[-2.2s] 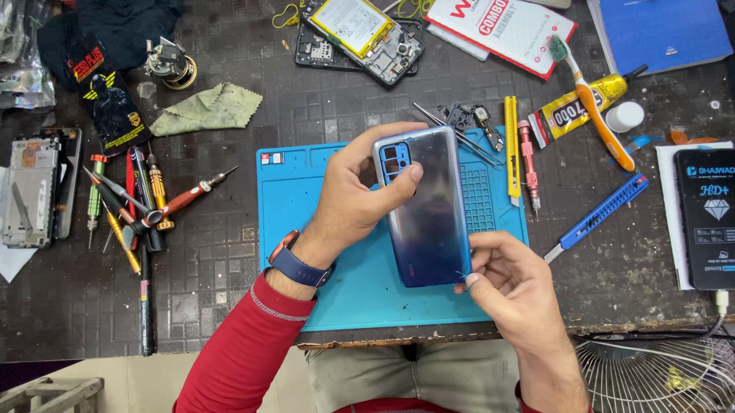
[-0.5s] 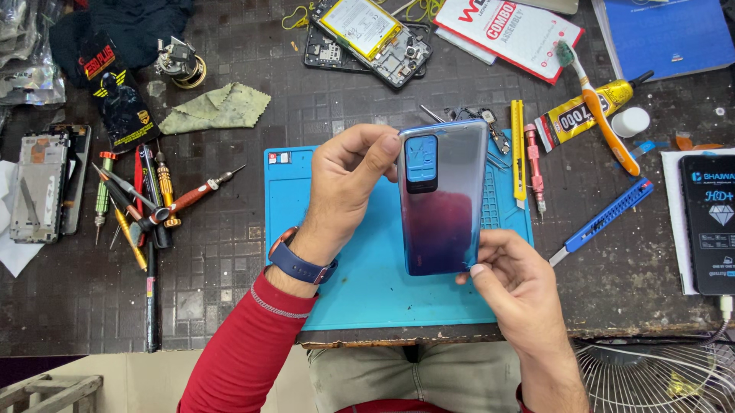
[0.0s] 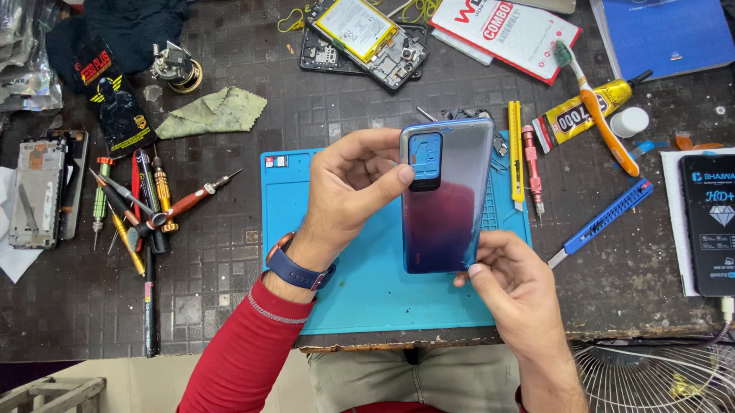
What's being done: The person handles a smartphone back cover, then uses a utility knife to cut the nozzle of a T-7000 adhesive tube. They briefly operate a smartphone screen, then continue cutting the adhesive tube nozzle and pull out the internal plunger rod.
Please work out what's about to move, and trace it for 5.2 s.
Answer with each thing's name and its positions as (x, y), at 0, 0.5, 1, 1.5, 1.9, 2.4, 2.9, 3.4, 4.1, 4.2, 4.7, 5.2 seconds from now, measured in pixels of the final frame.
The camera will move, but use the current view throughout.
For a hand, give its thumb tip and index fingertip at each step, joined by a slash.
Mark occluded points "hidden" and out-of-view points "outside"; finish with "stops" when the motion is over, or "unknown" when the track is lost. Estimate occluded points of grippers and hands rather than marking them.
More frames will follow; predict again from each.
blue gradient phone back cover: (444, 196) (454, 204) (459, 211) (455, 210) (454, 209) (454, 209) (443, 212) (448, 208) (465, 174) (457, 158) (398, 106) (405, 113)
left hand: (407, 173)/(408, 139) (420, 182)/(425, 145) (421, 181)/(426, 148) (419, 174)/(423, 147) (421, 172)/(423, 145) (420, 171)/(424, 143) (418, 169)/(426, 140) (417, 165)/(425, 142) (429, 188)/(438, 162) (422, 177)/(428, 151) (387, 140)/(382, 117) (389, 141)/(386, 118)
right hand: (473, 267)/(467, 246) (480, 257)/(474, 236) (480, 258)/(478, 250) (484, 256)/(478, 242) (492, 254)/(477, 240) (485, 259)/(474, 247) (461, 294)/(461, 256) (457, 292)/(466, 252) (505, 247)/(490, 215) (504, 245)/(494, 210) (498, 251)/(483, 224) (497, 252)/(479, 231)

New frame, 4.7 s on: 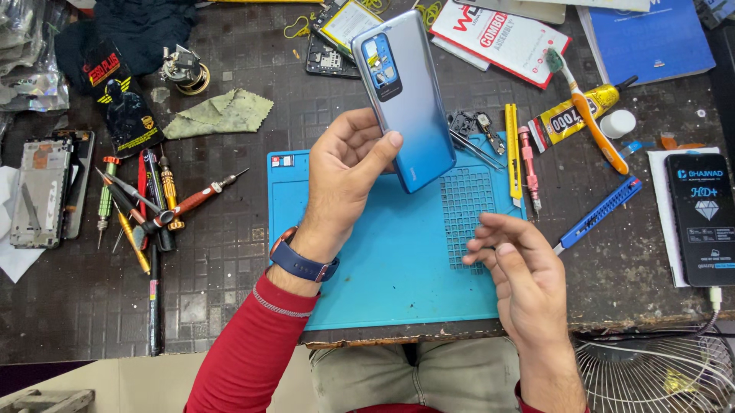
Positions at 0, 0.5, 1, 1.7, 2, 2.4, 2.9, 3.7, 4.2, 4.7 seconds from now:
blue gradient phone back cover: (405, 102) (412, 109) (421, 112) (426, 111) (439, 120) (486, 170) (484, 172) (481, 174) (488, 172) (591, 34)
left hand: (394, 135)/(388, 114) (397, 136)/(393, 115) (399, 139)/(396, 116) (400, 141)/(400, 120) (410, 150)/(411, 130) (448, 199)/(448, 172) (449, 197)/(450, 170) (447, 190)/(448, 165) (439, 175)/(433, 147) (373, 124)/(377, 128)
right hand: (502, 243)/(486, 218) (501, 244)/(483, 225) (498, 247)/(482, 229) (499, 248)/(482, 232) (506, 244)/(494, 223) (497, 244)/(498, 227) (497, 248)/(496, 225) (491, 250)/(493, 232) (492, 245)/(492, 229) (629, 68)/(644, 51)

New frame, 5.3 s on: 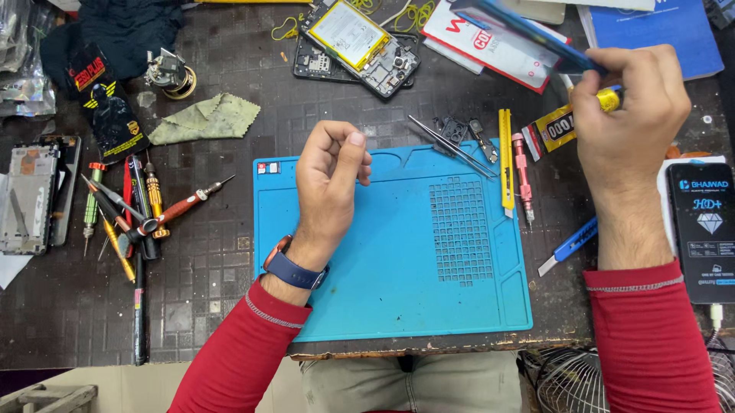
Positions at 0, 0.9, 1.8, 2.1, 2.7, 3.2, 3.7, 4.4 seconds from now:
blue gradient phone back cover: (528, 34) (491, 74) stops
metal tweezers: (452, 146) (452, 146) (442, 143) (442, 151) (442, 163) (441, 174) (441, 177) (454, 184)
left hand: (357, 136)/(360, 139) (390, 150)/(386, 156) (203, 94)/(256, 107) (131, 110)/(208, 106) (135, 120)/(222, 114) (269, 148)/(269, 133) (268, 165)/(272, 150) (341, 154)/(346, 145)
right hand: (604, 91)/(599, 72) (485, 154)/(506, 129) (464, 167)/(472, 154) (466, 164)/(473, 158) (460, 170)/(465, 160) (459, 179)/(465, 170) (460, 186)/(461, 173) (456, 193)/(463, 181)

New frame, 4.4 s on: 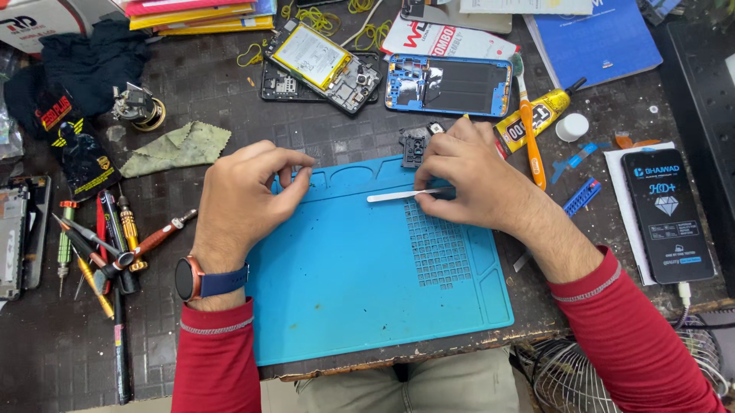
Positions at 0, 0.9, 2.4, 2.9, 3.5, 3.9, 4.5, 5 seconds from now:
metal tweezers: (413, 193) (594, 76) (565, 86) (565, 86) (565, 86) (565, 86) (565, 86) (562, 69)
orange and white toothbrush: (527, 120) (527, 120) (527, 120) (527, 120) (532, 100) (531, 112) stops
yellow utility knife: (468, 164) (468, 164) (468, 158) (477, 161) (483, 149) (484, 156) stops
pink precision screwdriver: (485, 182) (485, 182) (485, 182) (491, 167) (499, 154) (498, 163) stops
left hand: (305, 172)/(309, 163) (323, 178)/(325, 169) (397, 250)/(391, 242) (401, 243)/(398, 240) (399, 236)/(394, 235) stops
right hand: (422, 199)/(427, 188) (599, 98)/(605, 78) (472, 168)/(496, 162) (474, 171)/(492, 152) (477, 157)/(501, 142) (538, 156)/(575, 171) (608, 106)/(613, 106) (598, 109)/(599, 103)

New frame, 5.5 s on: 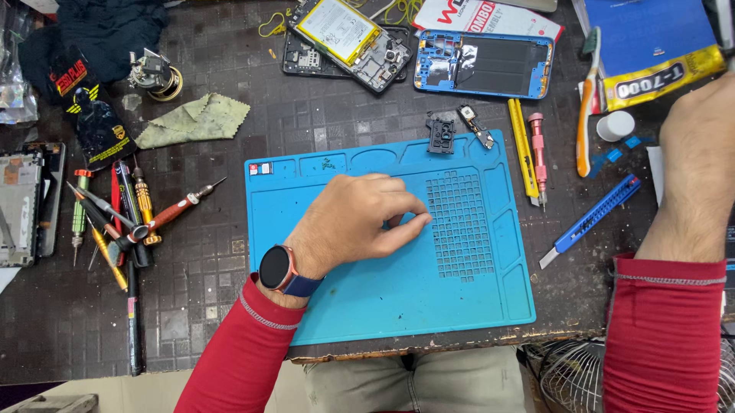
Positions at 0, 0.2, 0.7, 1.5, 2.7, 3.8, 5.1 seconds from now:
metal tweezers: (593, 83) (577, 95) (523, 139) (484, 162) (488, 184) (575, 101) (631, 49)
yellow T-7000 adhesive tube: (657, 79) (632, 97) (597, 92) stops
left hand: (422, 221)/(416, 220) (421, 212)/(417, 209) (411, 187)/(403, 189) (415, 195)/(406, 193) (429, 233)/(421, 226) (417, 232)/(423, 229) (184, 102)/(179, 101)
right hand: (701, 84)/(706, 68) (703, 75)/(709, 59) (500, 170)/(492, 155) (463, 194)/(453, 180) (462, 213)/(454, 205) (535, 142)/(534, 134) (631, 62)/(619, 74)

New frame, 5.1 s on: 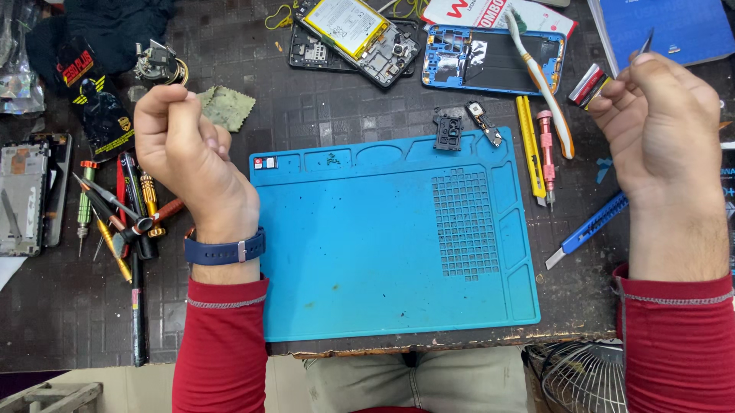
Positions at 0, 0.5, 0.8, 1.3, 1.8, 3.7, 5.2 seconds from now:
metal tweezers: (645, 46) (640, 48) (657, 27) (661, 10) stops
blue utility knife: (594, 225) (594, 225) (594, 225) (594, 225) (594, 225) (587, 221) (616, 150)
left hand: (187, 95)/(182, 94) (170, 95)/(160, 88) (169, 98)/(157, 92) (388, 187)/(398, 196) (389, 178)/(404, 187) stops
right hand: (645, 59)/(632, 72) (659, 50)/(642, 70) (643, 66)/(669, 41) (642, 64)/(653, 35) (626, 71)/(640, 47) (580, 225)/(577, 212) (602, 166)/(617, 144)

